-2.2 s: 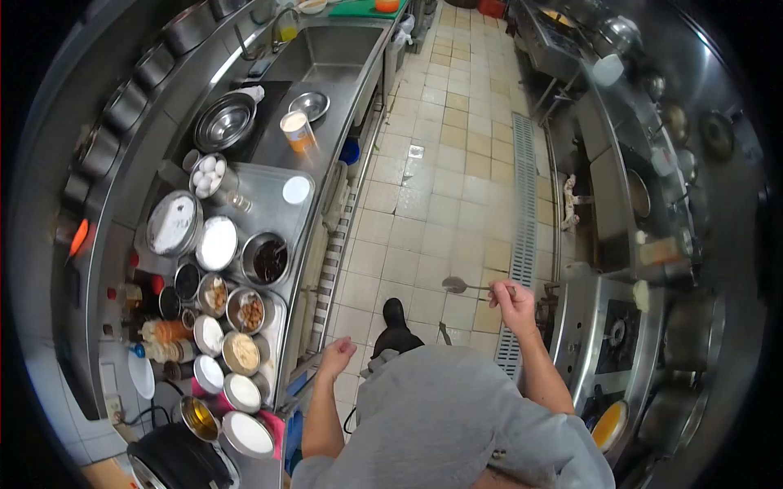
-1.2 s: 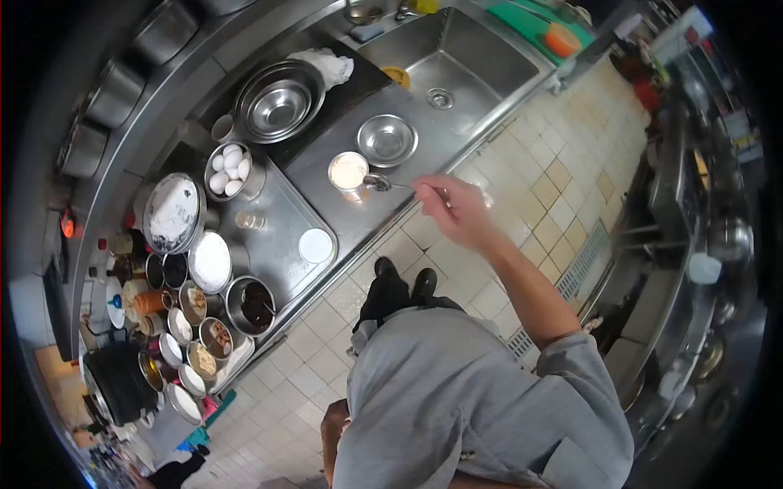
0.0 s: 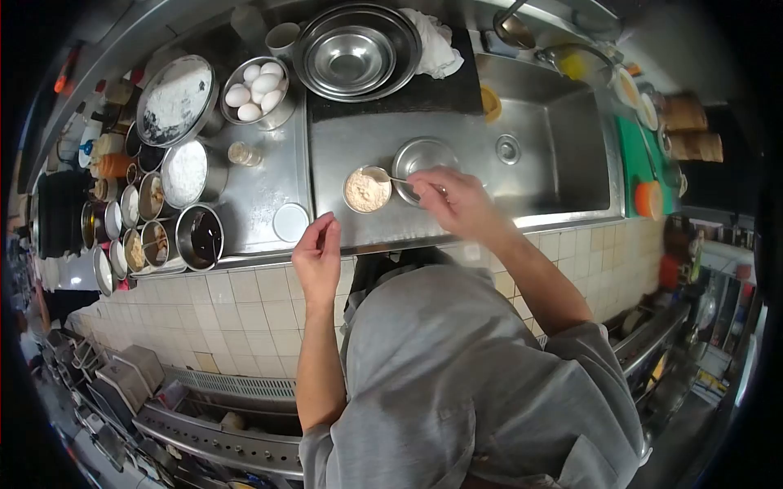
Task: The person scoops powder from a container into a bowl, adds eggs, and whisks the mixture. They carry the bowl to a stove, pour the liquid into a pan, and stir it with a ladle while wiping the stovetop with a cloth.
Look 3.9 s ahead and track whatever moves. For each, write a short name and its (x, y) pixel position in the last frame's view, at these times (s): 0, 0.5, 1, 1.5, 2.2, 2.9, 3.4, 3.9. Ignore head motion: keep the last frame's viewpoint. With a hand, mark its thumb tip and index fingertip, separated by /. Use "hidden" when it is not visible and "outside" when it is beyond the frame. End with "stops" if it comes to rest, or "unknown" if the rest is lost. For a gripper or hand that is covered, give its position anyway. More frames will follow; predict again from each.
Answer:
metal spoon: (401, 181) (401, 190) (407, 189) (430, 182) (464, 171) (400, 185) (402, 195) (409, 186)
round white plastic lid: (291, 222) (291, 222) (292, 223) (290, 222) (273, 229) (322, 305) (312, 305) (280, 287)
left hand: (336, 222)/(331, 214) (352, 212)/(345, 200) (295, 226)/(276, 209) (299, 227)/(271, 204) (274, 226)/(262, 214) (323, 290)/(315, 273) (299, 286)/(316, 270) (254, 272)/(273, 253)
right hand: (420, 186)/(414, 177) (419, 191)/(412, 184) (440, 178)/(429, 178) (481, 179)/(468, 177) (493, 194)/(488, 182) (407, 190)/(403, 179) (404, 204)/(400, 188) (428, 175)/(421, 176)

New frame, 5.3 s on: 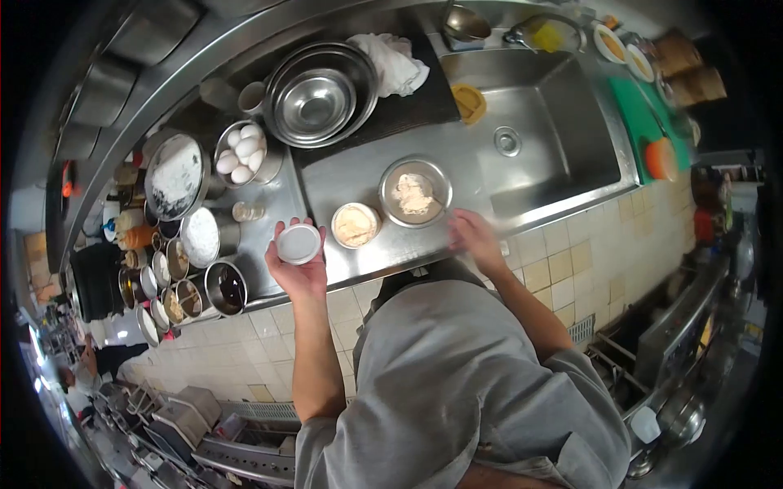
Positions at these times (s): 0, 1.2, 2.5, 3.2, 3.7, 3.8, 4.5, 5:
powder container with orange label: (356, 226) (356, 226) (355, 239) (315, 245) hidden hidden hidden hidden
round white plastic lid: (298, 243) (354, 220) (350, 240) (291, 262) hidden hidden hidden hidden
left hand: (280, 237)/(282, 216) (381, 226)/(365, 196) (389, 237)/(370, 208) (333, 263)/(275, 243) unknown
right hand: (459, 220)/(455, 210) (487, 221)/(479, 214) (498, 217)/(489, 215) (496, 213)/(497, 200) (498, 217)/(497, 207) (500, 225)/(498, 216) (537, 278)/(533, 269) (574, 244)/(564, 237)

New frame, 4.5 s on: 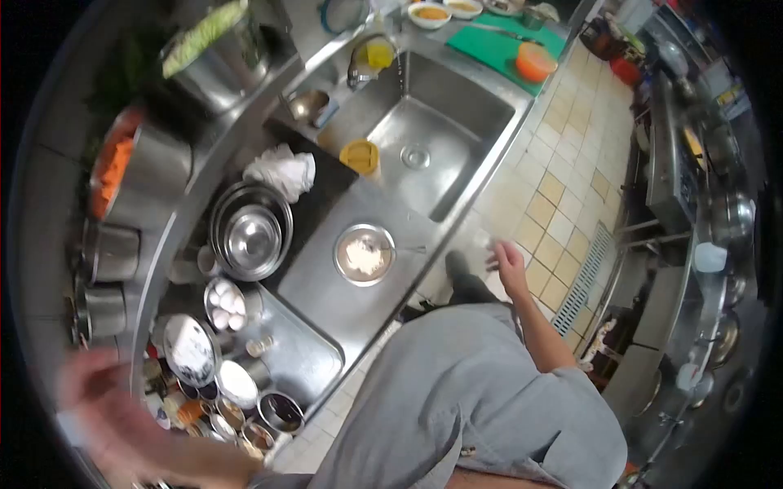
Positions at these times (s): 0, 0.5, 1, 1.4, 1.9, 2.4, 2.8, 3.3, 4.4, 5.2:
metal spoon: (396, 249) (396, 249) (423, 208) (456, 133) (444, 101) (439, 104) (436, 106) (426, 102) (436, 91) (433, 96)
small stainless steel bowl: (365, 254) (364, 253) (400, 197) (443, 105) (435, 79) (429, 81) (426, 82) (408, 84) (414, 106) (412, 105)
left hand: (85, 394)/(92, 350) (366, 269)/(355, 269) (397, 212)/(383, 205) (435, 106)/(429, 109) (367, 72)/(372, 78) (366, 74)/(375, 74) (376, 69)/(386, 78) (380, 77)/(393, 79) (382, 108)/(392, 105) (385, 105)/(390, 104)
right hand: (496, 242)/(490, 238) (504, 194)/(495, 195) (476, 162)/(462, 170) (466, 97)/(461, 111) (454, 73)/(453, 83) (448, 73)/(446, 83) (445, 75)/(444, 84) (442, 70)/(438, 89) (452, 78)/(441, 79) (457, 85)/(443, 81)

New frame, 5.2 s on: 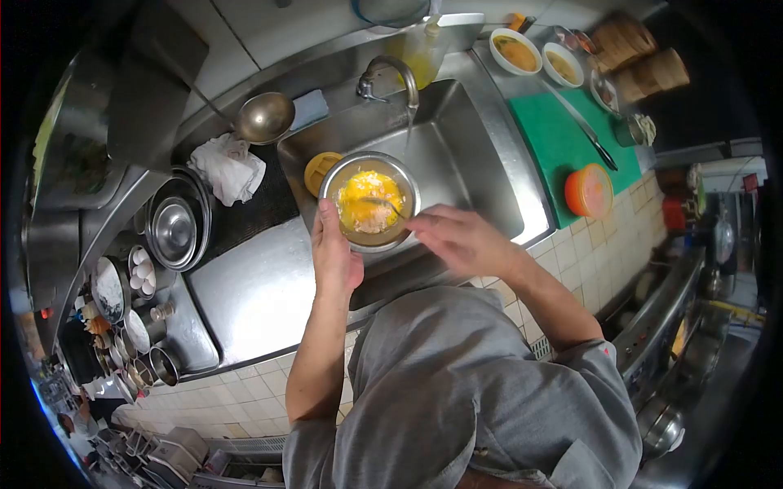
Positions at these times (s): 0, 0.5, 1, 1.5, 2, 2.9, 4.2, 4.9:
metal spoon: (398, 213) (398, 213) (395, 223) (381, 206) (380, 220) (383, 226) (373, 241) (366, 221)
small stainless steel bowl: (369, 202) (365, 198) (371, 193) (372, 206) (360, 205) (353, 205) (350, 208) (356, 218)
left hand: (322, 199)/(342, 187) (316, 199)/(338, 183) (317, 190)/(341, 177) (321, 204)/(346, 191) (310, 208)/(333, 193) (302, 209)/(326, 195) (297, 214)/(324, 198) (301, 221)/(331, 204)
right hand: (425, 237)/(408, 222) (424, 228)/(410, 219) (427, 247)/(410, 233) (408, 234)/(389, 217) (401, 234)/(388, 221) (410, 242)/(391, 229) (407, 258)/(386, 249) (397, 237)/(382, 227)

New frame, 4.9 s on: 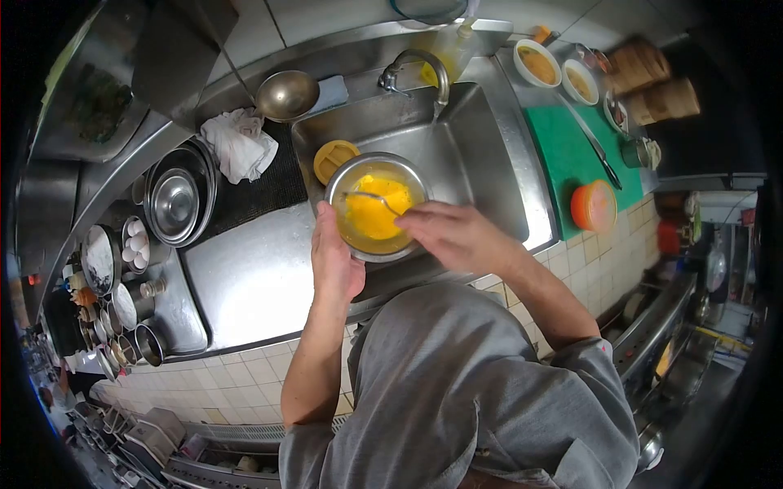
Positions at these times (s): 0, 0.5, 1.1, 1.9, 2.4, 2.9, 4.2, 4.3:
metal spoon: (391, 209) (398, 205) (427, 194) (398, 214) (411, 199) (408, 200) (394, 199) (394, 196)
right hand: (422, 229)/(408, 216) (430, 228)/(413, 215) (445, 190)/(433, 192) (429, 225)/(414, 215) (430, 221)/(416, 208) (431, 222)/(420, 213) (419, 222)/(406, 210) (420, 219)/(407, 207)

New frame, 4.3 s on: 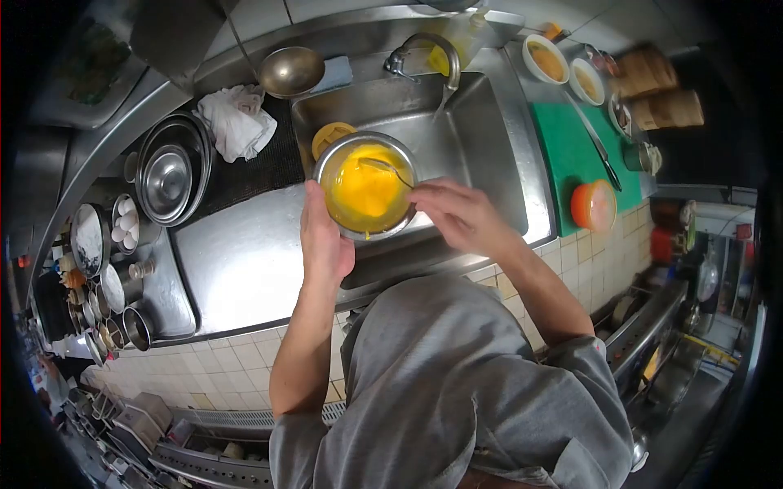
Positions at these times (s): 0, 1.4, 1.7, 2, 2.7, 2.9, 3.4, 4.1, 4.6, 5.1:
metal spoon: (400, 178) (279, 251) (300, 226) (416, 156) (448, 114) (440, 128) (461, 142) (459, 138) (441, 140) (465, 145)
small stainless steel bowl: (367, 185) (269, 240) (266, 242) (272, 238) stops
left hand: (308, 180)/(338, 168) (237, 247)/(250, 238) (232, 246)/(242, 246) (271, 217)/(268, 204) (428, 107)/(439, 111) (425, 105)/(431, 108) (443, 117)/(444, 116) (434, 103)/(439, 107) (433, 107)/(429, 107) (458, 110)/(451, 120)
right hand: (426, 204)/(413, 191) (306, 266)/(289, 262) (314, 226)/(305, 228) (435, 162)/(422, 158) (466, 123)/(451, 116) (462, 123)/(448, 118) (479, 155)/(471, 146) (470, 156)/(457, 166) (449, 159)/(444, 165) (476, 166)/(466, 175)

